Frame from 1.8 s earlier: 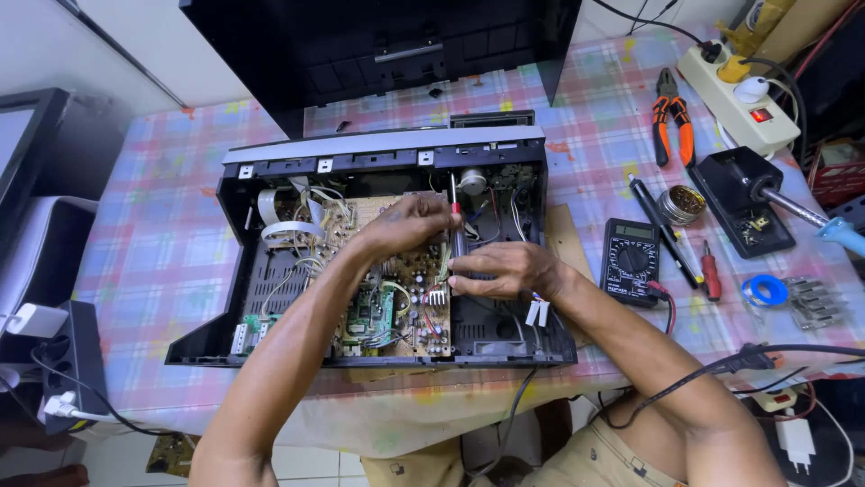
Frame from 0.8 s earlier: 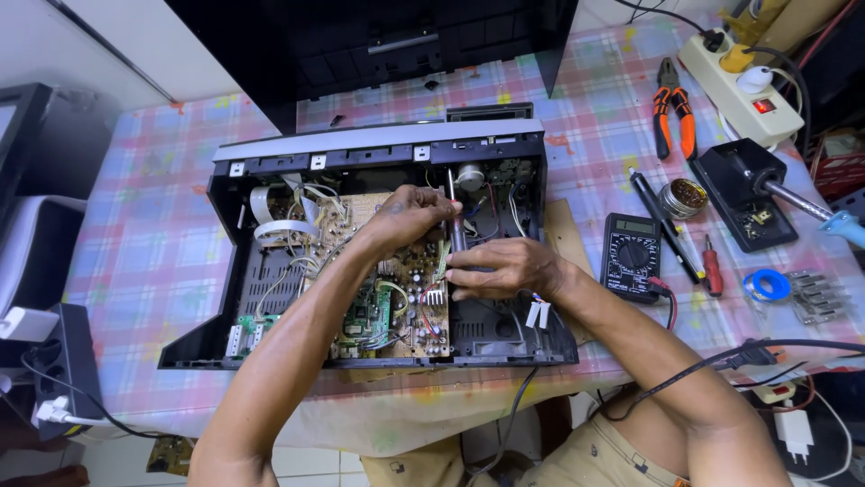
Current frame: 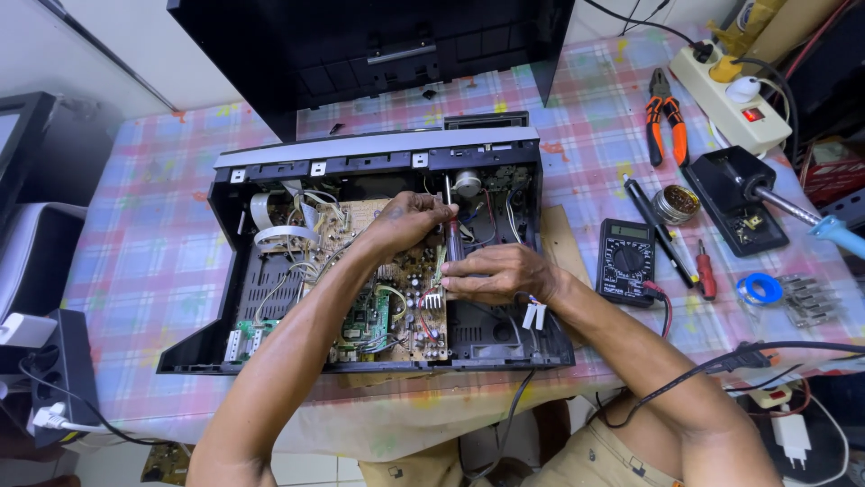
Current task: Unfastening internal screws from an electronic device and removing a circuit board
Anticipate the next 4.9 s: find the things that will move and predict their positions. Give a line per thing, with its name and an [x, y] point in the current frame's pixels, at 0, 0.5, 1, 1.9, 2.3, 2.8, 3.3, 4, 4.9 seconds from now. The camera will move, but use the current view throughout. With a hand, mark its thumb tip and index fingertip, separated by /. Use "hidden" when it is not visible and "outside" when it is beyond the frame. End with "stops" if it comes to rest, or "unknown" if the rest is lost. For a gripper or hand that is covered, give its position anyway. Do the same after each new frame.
screwdriver with clear handle and red collar: [451, 225] [490, 218] [509, 228] [502, 249] [502, 249] [510, 253] [561, 226] [544, 248] [527, 255]
left hand: [452, 211]/[448, 225] [437, 186]/[448, 210] [420, 181]/[445, 163] [441, 192]/[445, 134] [446, 193]/[451, 137] [466, 186]/[450, 133] [470, 245]/[474, 228] [475, 255]/[490, 227] [479, 261]/[490, 232]
right hand: [455, 290]/[445, 287] [500, 250]/[507, 247] [537, 265]/[512, 230] [521, 268]/[502, 253] [519, 268]/[502, 253] [522, 261]/[502, 263] [570, 237]/[548, 234] [552, 260]/[541, 265] [532, 266]/[524, 269]

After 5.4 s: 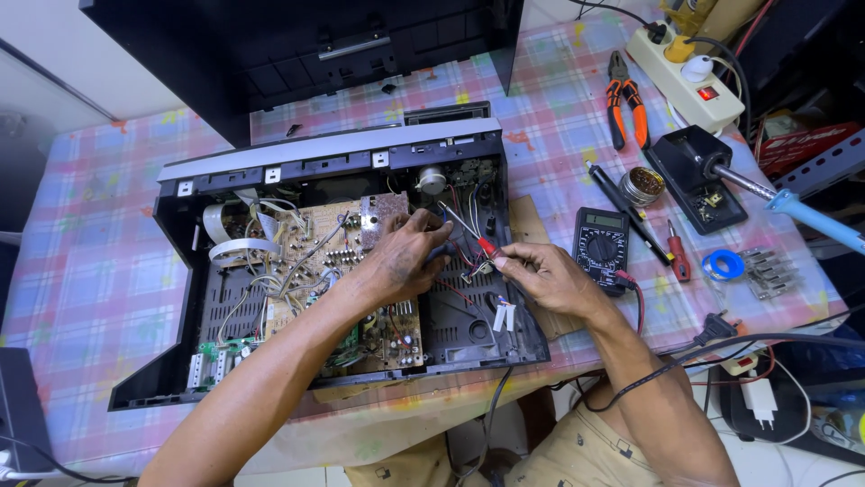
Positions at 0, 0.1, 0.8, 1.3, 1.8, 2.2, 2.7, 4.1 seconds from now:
right hand: [497, 265]/[490, 265] [498, 265]/[490, 266] [497, 264]/[489, 265] [497, 266]/[489, 265] [497, 266]/[489, 267] [498, 266]/[490, 268] [497, 265]/[489, 267] [487, 265]/[485, 242]

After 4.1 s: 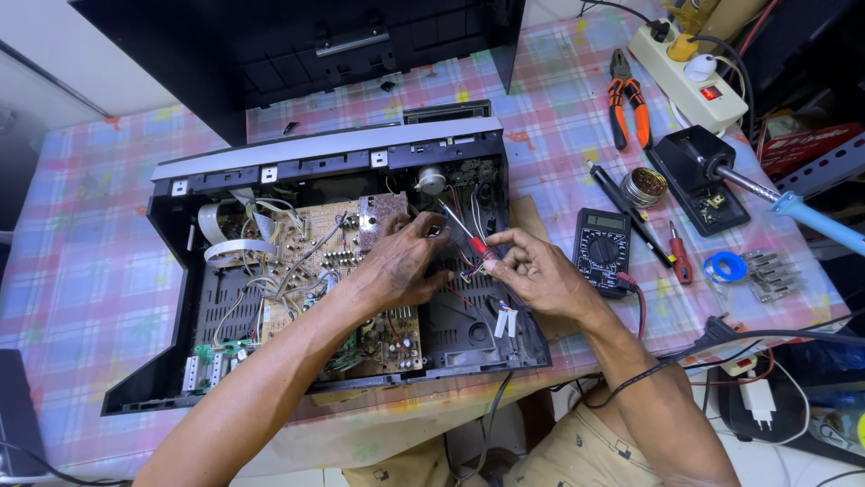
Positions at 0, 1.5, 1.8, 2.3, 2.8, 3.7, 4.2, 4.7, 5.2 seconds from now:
screwdriver with clear handle and red collar: [485, 253] [445, 238] [444, 236] [443, 239] [438, 249] [440, 246] [434, 246] stops
left hand: [451, 278]/[450, 242] [450, 275]/[426, 225] [450, 275]/[428, 221] [449, 276]/[429, 230] [461, 314]/[438, 228] [452, 310]/[437, 223] [454, 316]/[438, 208] [440, 314]/[401, 198] [424, 301]/[382, 209]
right hand: [489, 267]/[487, 243] [445, 249]/[446, 233] [444, 250]/[443, 233] [444, 243]/[438, 229] [438, 247]/[434, 242] [467, 298]/[440, 288] [445, 304]/[444, 291] [452, 292]/[425, 291] [449, 302]/[429, 301]

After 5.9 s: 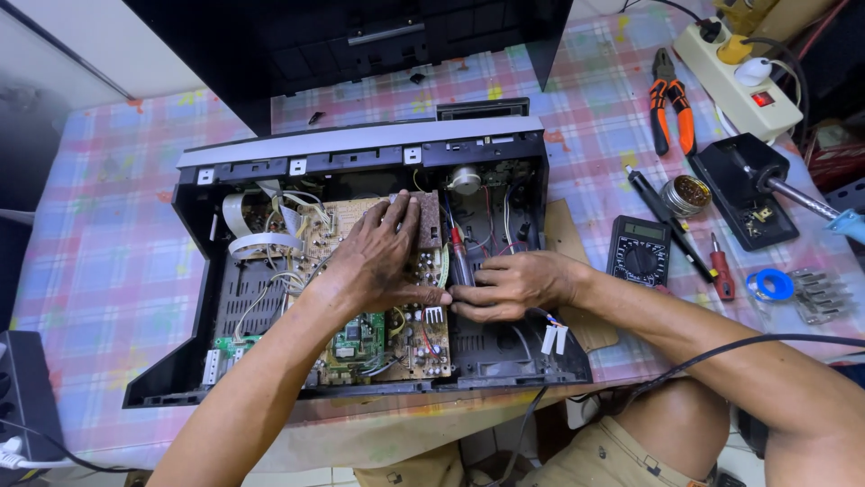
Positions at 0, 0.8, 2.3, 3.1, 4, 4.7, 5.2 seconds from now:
left hand: [459, 305]/[413, 204] [463, 304]/[433, 231] stops
right hand: [475, 313]/[460, 307] [495, 311]/[470, 303] [490, 312]/[480, 305] [489, 311]/[469, 305] [483, 306]/[470, 296] [482, 305]/[472, 294] [488, 309]/[472, 300]

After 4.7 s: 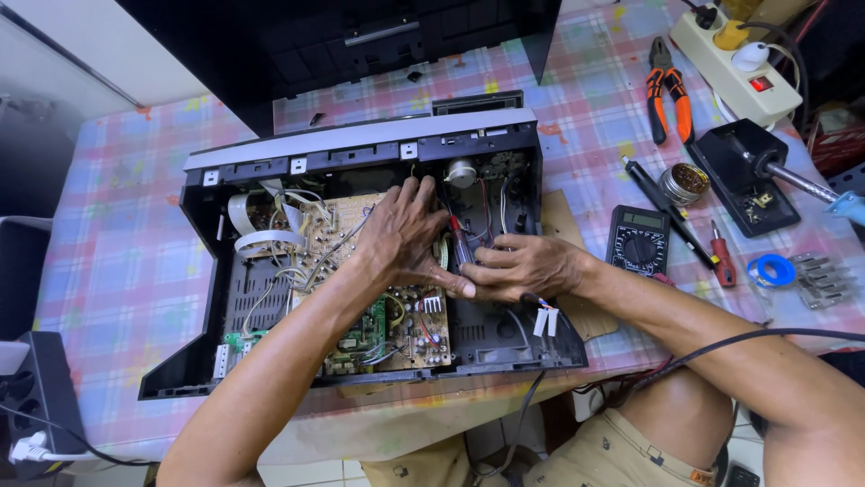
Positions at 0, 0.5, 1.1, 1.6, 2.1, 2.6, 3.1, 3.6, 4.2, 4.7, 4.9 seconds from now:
right hand: [478, 296]/[468, 285] [483, 298]/[469, 291] [477, 299]/[467, 290] [479, 298]/[471, 288] [486, 303]/[468, 297] [490, 297]/[475, 293] [478, 297]/[473, 294] [477, 300]/[484, 296] [478, 300]/[477, 298] [474, 300]/[473, 296] [475, 303]/[468, 299]

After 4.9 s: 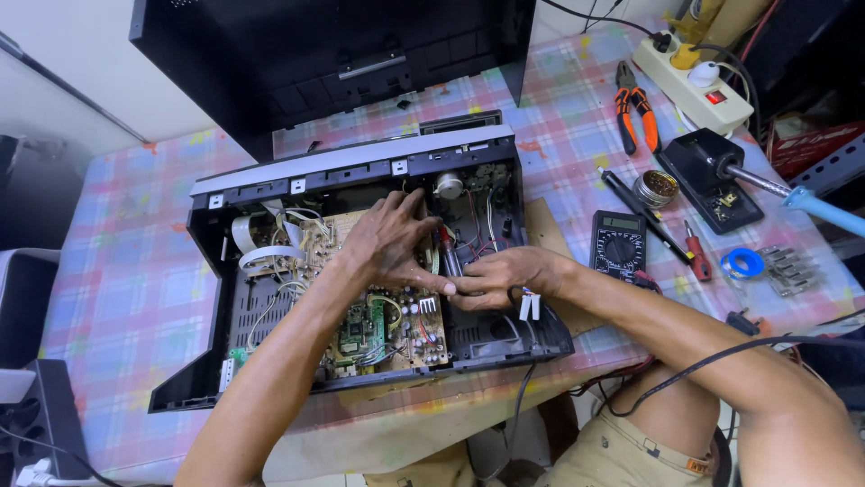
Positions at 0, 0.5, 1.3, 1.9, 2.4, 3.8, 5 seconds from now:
screwdriver with clear handle and red collar: [447, 245] [512, 221] [490, 213] [435, 226] [445, 236] [441, 232] [448, 235]
left hand: [459, 298]/[431, 230] [391, 207]/[388, 189] [430, 232]/[423, 221] [447, 239]/[424, 205] [446, 246]/[449, 227] [435, 236]/[448, 211] [438, 239]/[456, 204]
right hand: [465, 301]/[460, 299] [546, 243]/[562, 227] [522, 258]/[526, 252] [465, 287]/[447, 293] [464, 290]/[449, 297] [461, 289]/[439, 293] [461, 287]/[455, 277]

